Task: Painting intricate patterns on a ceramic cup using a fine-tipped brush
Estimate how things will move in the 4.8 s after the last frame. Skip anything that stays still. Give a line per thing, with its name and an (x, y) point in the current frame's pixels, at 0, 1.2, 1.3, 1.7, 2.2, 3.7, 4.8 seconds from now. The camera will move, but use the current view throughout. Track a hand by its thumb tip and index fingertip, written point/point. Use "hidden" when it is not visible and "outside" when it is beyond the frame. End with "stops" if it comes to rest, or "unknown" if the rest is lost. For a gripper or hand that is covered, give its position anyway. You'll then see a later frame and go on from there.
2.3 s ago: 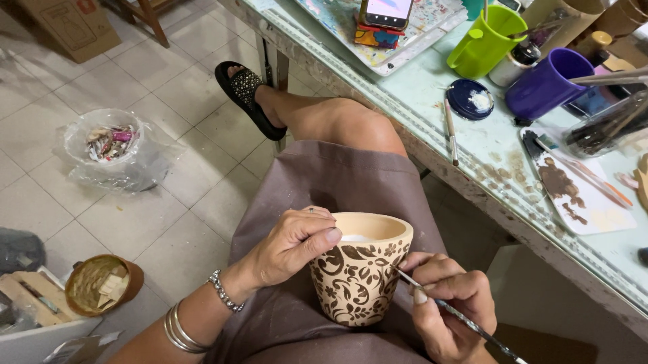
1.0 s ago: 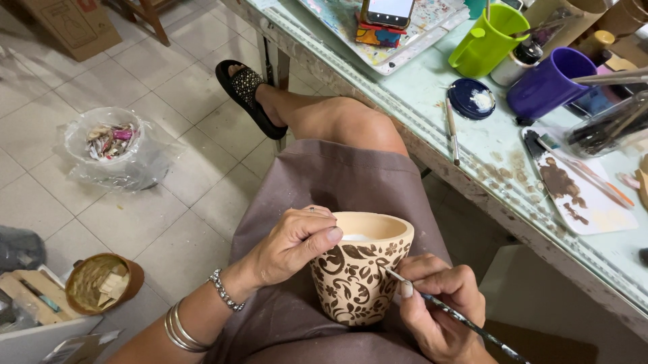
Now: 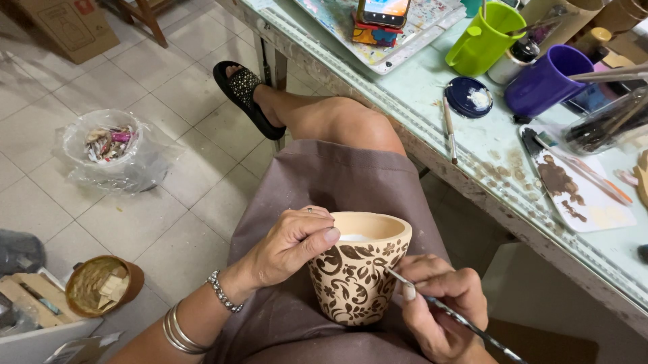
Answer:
fine-tipped paintbrush with paint-flecked black handle: (454, 314) (472, 315) (469, 315) (493, 316) (503, 312) (522, 309) (494, 313)
left hand: (337, 232)/(306, 246) (337, 232)/(305, 248) (337, 232)/(305, 248) (323, 223)/(303, 241) (323, 224)/(306, 243) (322, 225)/(308, 246) (356, 288)/(348, 255)
right hand: (409, 293)/(425, 298) (434, 286)/(449, 291) (431, 285)/(443, 289) (443, 281)/(451, 284) (432, 271)/(440, 277) (471, 266)/(476, 263) (470, 257)/(440, 230)

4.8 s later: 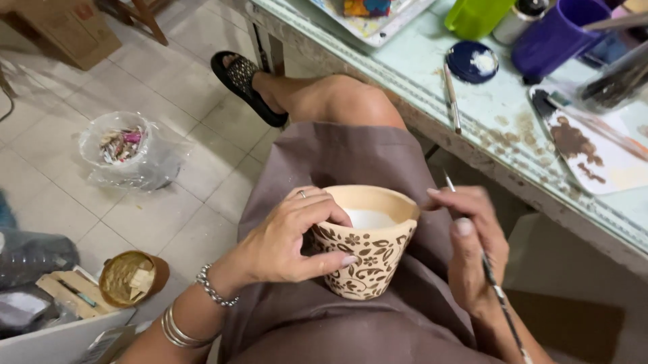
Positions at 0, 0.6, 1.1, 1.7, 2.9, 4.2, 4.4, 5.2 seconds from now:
beige ceramic cup with brown floral pattern: (363, 243) (366, 241) (388, 205) (387, 210) stops
fine-tipped paintbrush with paint-flecked black handle: (490, 275) (528, 311) (512, 302) (485, 304) (482, 297) (492, 294) (493, 294) (487, 294)
left hand: (350, 260)/(342, 229) (342, 255)/(334, 231) (371, 252)/(360, 230) (367, 256)/(359, 241) stops
right hand: (464, 221)/(434, 197) (452, 280)/(456, 276) (452, 257)/(460, 261) (433, 270)/(442, 269) (421, 262)/(435, 259) (431, 254)/(441, 257) stops

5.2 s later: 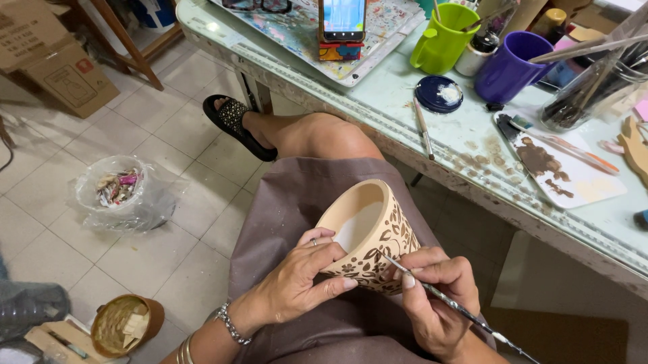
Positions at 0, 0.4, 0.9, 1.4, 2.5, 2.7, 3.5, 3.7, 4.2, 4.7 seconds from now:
fine-tipped paintbrush with paint-flecked black handle: (462, 310) (461, 313) (456, 317) (457, 310) (453, 316) (452, 314) (458, 309) (454, 315) (459, 310) (491, 324)
right hand: (408, 278)/(419, 279) (406, 281)/(419, 282) (402, 287)/(412, 284) (407, 278)/(417, 279) (399, 286)/(409, 285) (399, 283)/(410, 280) (407, 277)/(417, 278) (403, 283)/(413, 283) (408, 277)/(417, 278) (435, 288)/(449, 289)

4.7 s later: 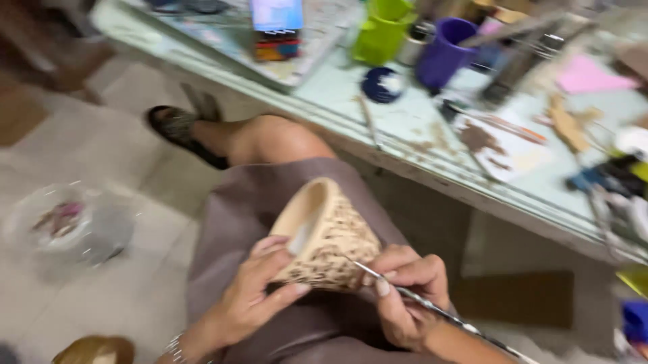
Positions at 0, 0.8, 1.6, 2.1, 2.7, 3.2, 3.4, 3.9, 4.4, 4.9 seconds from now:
fine-tipped paintbrush with paint-flecked black handle: (437, 310) (582, 165) (570, 172) (469, 253) (412, 276) (408, 277) (409, 277) (415, 275) stops
left hand: (303, 289)/(295, 273) (286, 291)/(281, 257) (297, 292)/(298, 262) (303, 286)/(295, 270) (298, 290)/(290, 281) (295, 292)/(290, 280) (295, 292)/(289, 282) stops
right hand: (384, 283)/(397, 281) (533, 153)/(531, 156) (530, 165)/(529, 164) (413, 239)/(420, 234) (365, 260)/(374, 259) (354, 262)/(362, 261) (354, 263)/(362, 261) (355, 261)/(364, 258) (356, 255)/(364, 254) (359, 251)/(364, 252)

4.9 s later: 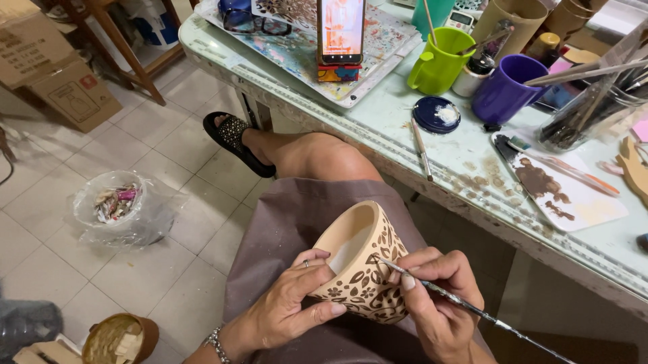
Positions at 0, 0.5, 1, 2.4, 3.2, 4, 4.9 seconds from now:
beige ceramic cup with brown floral pattern: (361, 263) (363, 262) (363, 263) (357, 238) (310, 215) (349, 246) (361, 249)
fine-tipped paintbrush with paint-flecked black handle: (472, 309) (475, 309) (478, 311) (472, 278) (400, 318) (505, 340) outside
left hand: (342, 308)/(332, 296) (343, 307)/(333, 296) (343, 309)/(335, 295) (254, 235)/(264, 198) (342, 290)/(267, 213) (357, 308)/(283, 232) (365, 307)/(313, 240)
right hand: (409, 277)/(414, 279) (411, 276)/(418, 280) (414, 276)/(419, 281) (428, 246)/(436, 229) (356, 285)/(385, 287) (480, 315)/(498, 295) (404, 331)/(423, 335)

